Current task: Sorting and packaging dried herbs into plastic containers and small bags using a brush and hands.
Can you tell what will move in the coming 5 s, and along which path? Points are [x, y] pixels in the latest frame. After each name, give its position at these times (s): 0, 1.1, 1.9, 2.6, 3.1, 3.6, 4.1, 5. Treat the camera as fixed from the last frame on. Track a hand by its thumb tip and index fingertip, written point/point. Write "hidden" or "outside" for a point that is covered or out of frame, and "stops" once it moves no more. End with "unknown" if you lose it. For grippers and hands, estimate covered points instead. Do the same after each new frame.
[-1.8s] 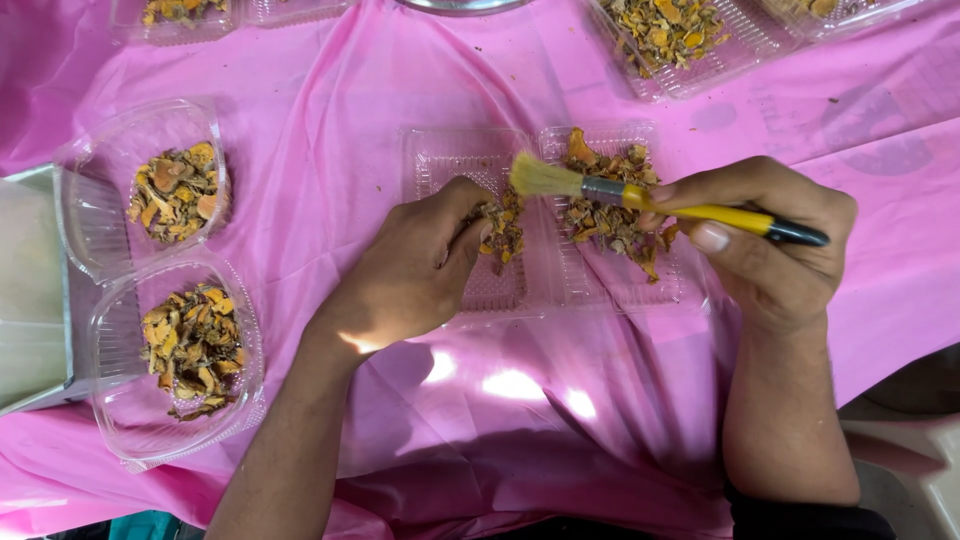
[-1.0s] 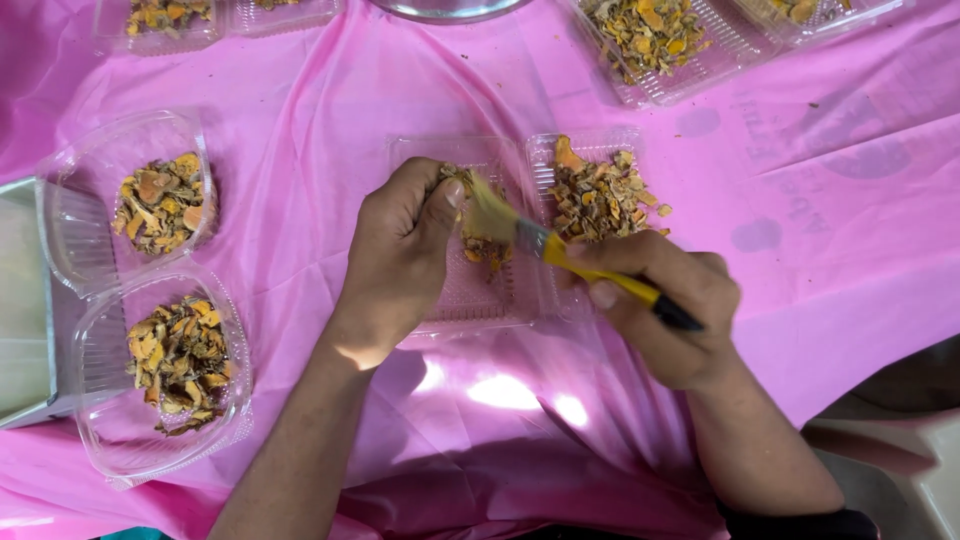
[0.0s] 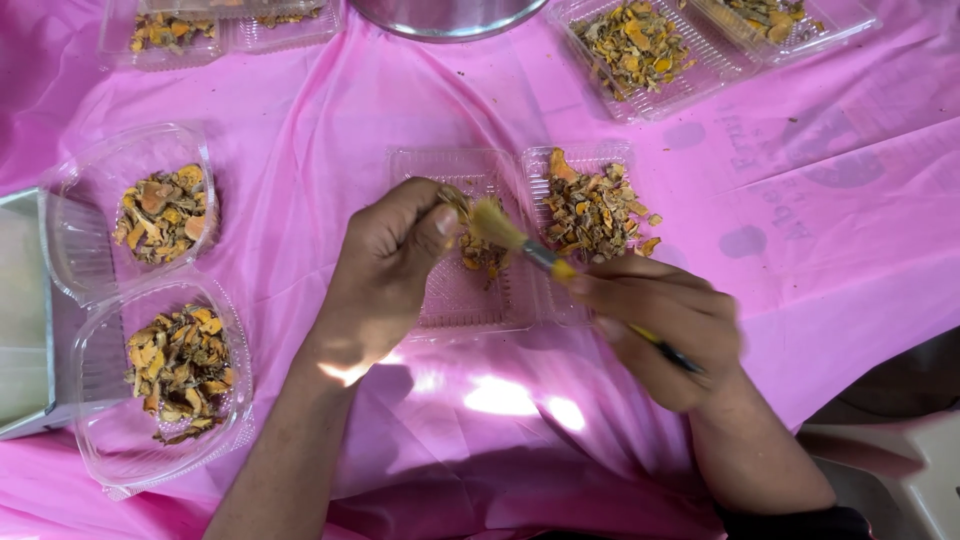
yellow-handled paintbrush: [570, 278] [572, 264] [614, 240] [746, 142] [538, 198] [476, 258] [477, 233] [501, 224]
left hand: [453, 208]/[438, 248] [461, 210]/[469, 230] [450, 229]/[463, 224] [590, 163]/[568, 202] [408, 226]/[375, 206] [370, 251]/[371, 227] [365, 243]/[367, 219] [381, 234]/[369, 201]
right hand: [614, 312]/[588, 290] [615, 291]/[602, 265] [639, 282]/[622, 252] [777, 171]/[777, 142] [551, 206]/[534, 188] [489, 271]/[468, 250] [487, 232]/[462, 225] [504, 234]/[486, 233]

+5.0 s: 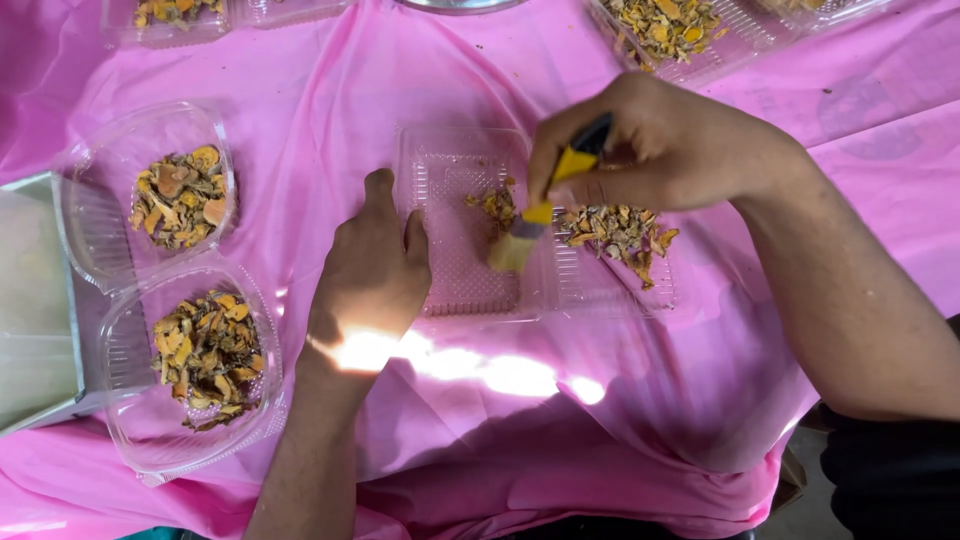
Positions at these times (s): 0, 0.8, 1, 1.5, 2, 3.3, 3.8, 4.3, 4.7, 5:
yellow-handled paintbrush: [546, 202] [552, 141] [568, 167] [624, 172] [630, 169] [619, 181] [612, 235] [640, 209] [599, 234] [604, 230]
left hand: [412, 216]/[396, 183] [503, 251]/[498, 219] [502, 258]/[503, 177] [489, 255]/[515, 161] [529, 247]/[496, 176] [464, 254]/[490, 245] [456, 245]/[472, 252] [479, 212]/[479, 231] [487, 214]/[488, 227] [488, 211]/[499, 216]
right hand: [551, 213]/[529, 213] [554, 140]/[532, 139] [569, 171]/[550, 166] [645, 175]/[634, 157] [650, 177]/[640, 156] [649, 198]/[641, 176] [660, 260]/[644, 231] [674, 241]/[655, 211] [651, 252]/[631, 225] [657, 248]/[636, 222]

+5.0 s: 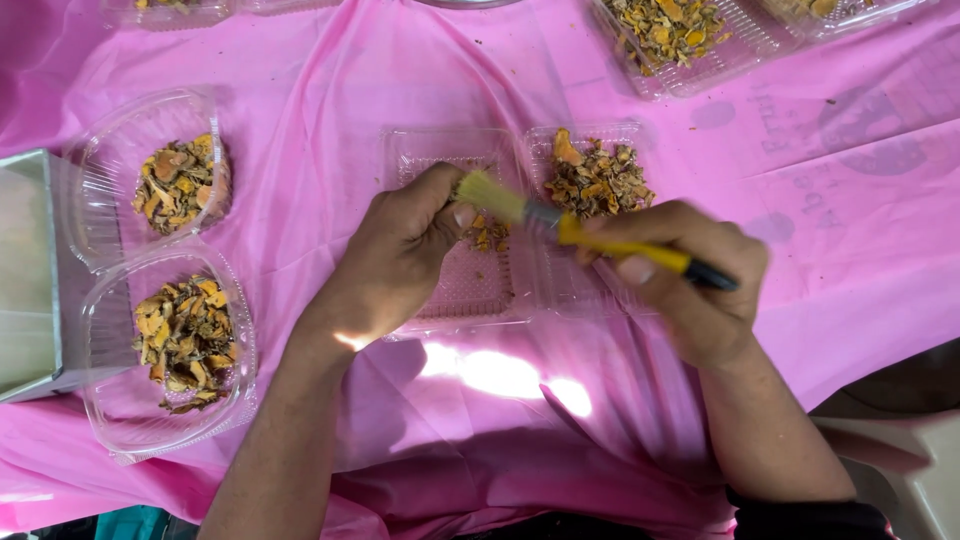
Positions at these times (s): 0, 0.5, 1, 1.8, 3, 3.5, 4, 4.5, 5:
yellow-handled paintbrush: [582, 234] [605, 225] [569, 241] [753, 143] [492, 189] [501, 170] [510, 168] [583, 170] [631, 176]
left hand: [470, 209]/[481, 215] [455, 215]/[484, 193] [459, 192]/[483, 192] [599, 215]/[598, 158] [389, 232]/[387, 215] [393, 246]/[365, 196] [407, 236]/[366, 184] [493, 302]/[487, 185] [489, 260]/[523, 199]
right hand: [634, 255]/[615, 228] [641, 252]/[623, 230] [619, 270]/[602, 240] [791, 172]/[779, 141] [482, 175]/[482, 195] [480, 153]/[503, 181] [487, 156]/[506, 180] [571, 148]/[578, 172] [642, 147]/[636, 160]

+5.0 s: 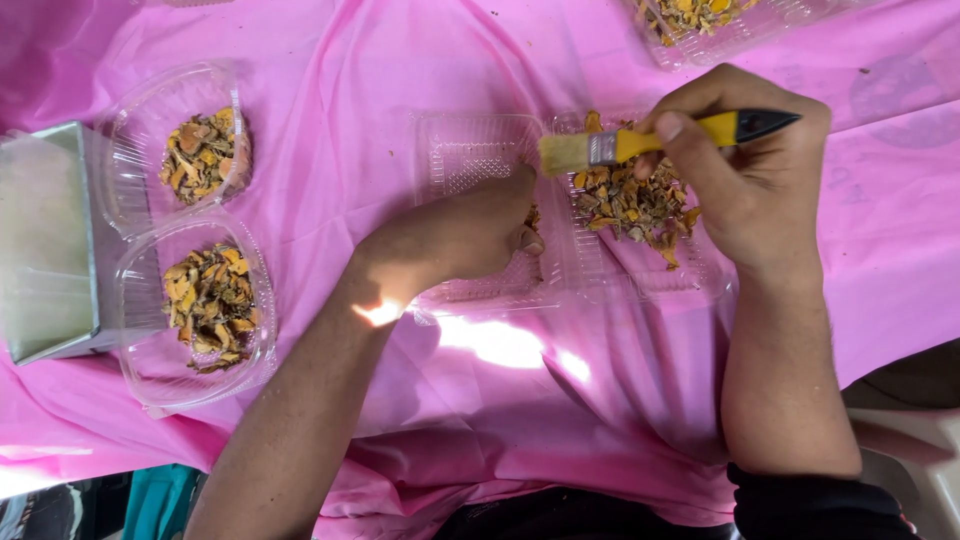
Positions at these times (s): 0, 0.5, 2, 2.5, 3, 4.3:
yellow-handled paintbrush: [645, 141] [675, 125] [947, 122] [856, 203] [835, 209] [822, 143]
clear rectangular clamshell container with herbs: [557, 207] [571, 199] [574, 199] [574, 199] [574, 199] [456, 197]
left hand: [501, 231]/[537, 171] [509, 239]/[539, 229] [635, 128]/[635, 153] [539, 218]/[537, 226] [540, 208]/[556, 213] [466, 244]/[461, 183]
right hand: [658, 111]/[651, 125] [710, 102]/[697, 107] outside [870, 207]/[855, 191] [858, 214]/[841, 203] [741, 195]/[733, 175]

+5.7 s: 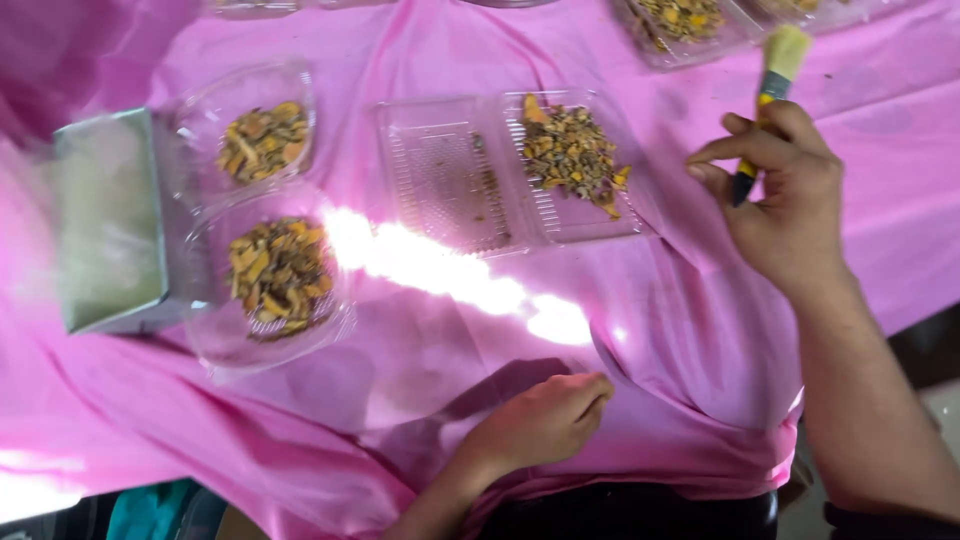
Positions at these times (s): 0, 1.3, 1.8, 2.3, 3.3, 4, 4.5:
yellow-handled paintbrush: [765, 114] [787, 158] stops
small clear zip bag: hidden [14, 223] [20, 223] [299, 161] [576, 315] [531, 387] [587, 366]
left hand: [599, 401]/[589, 417] outside outside [181, 213]/[186, 275] [610, 380]/[601, 434] [532, 398]/[527, 465] [449, 421]/[448, 374]
right hand: [695, 164]/[697, 153] [756, 190]/[764, 160] [768, 179]/[764, 161] [659, 316]/[692, 198] [667, 484]/[633, 348] [600, 377]/[593, 399] [708, 298]/[659, 307]

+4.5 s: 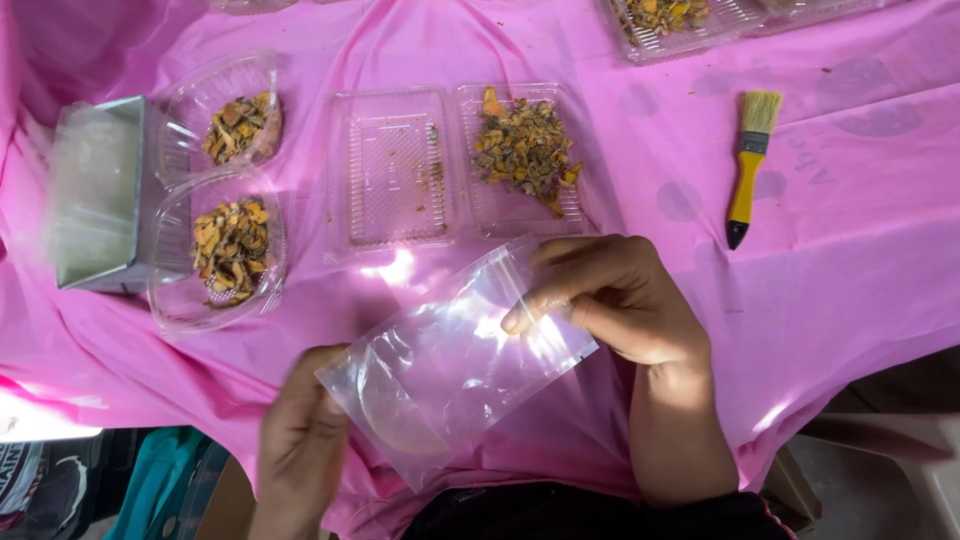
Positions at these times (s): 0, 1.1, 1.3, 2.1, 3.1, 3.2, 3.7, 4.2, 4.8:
small clear zip bag: [454, 360] [431, 326] [408, 338] [417, 304] [419, 300] [420, 303] [466, 321] [515, 342] [515, 328]
left hand: [329, 396]/[349, 354] [326, 367]/[325, 354] [478, 433]/[365, 316] [440, 343]/[400, 264] [445, 311]/[415, 281] [444, 326]/[411, 302] [495, 378]/[465, 242] [457, 284]/[516, 281] [480, 331]/[500, 307]
right hand: [553, 304]/[510, 309] [503, 315]/[453, 308] [484, 332]/[415, 344] [566, 246]/[558, 215] [579, 238]/[578, 230] [583, 238]/[582, 231] [571, 314]/[571, 251] [560, 394]/[559, 359] [564, 351]/[546, 358]

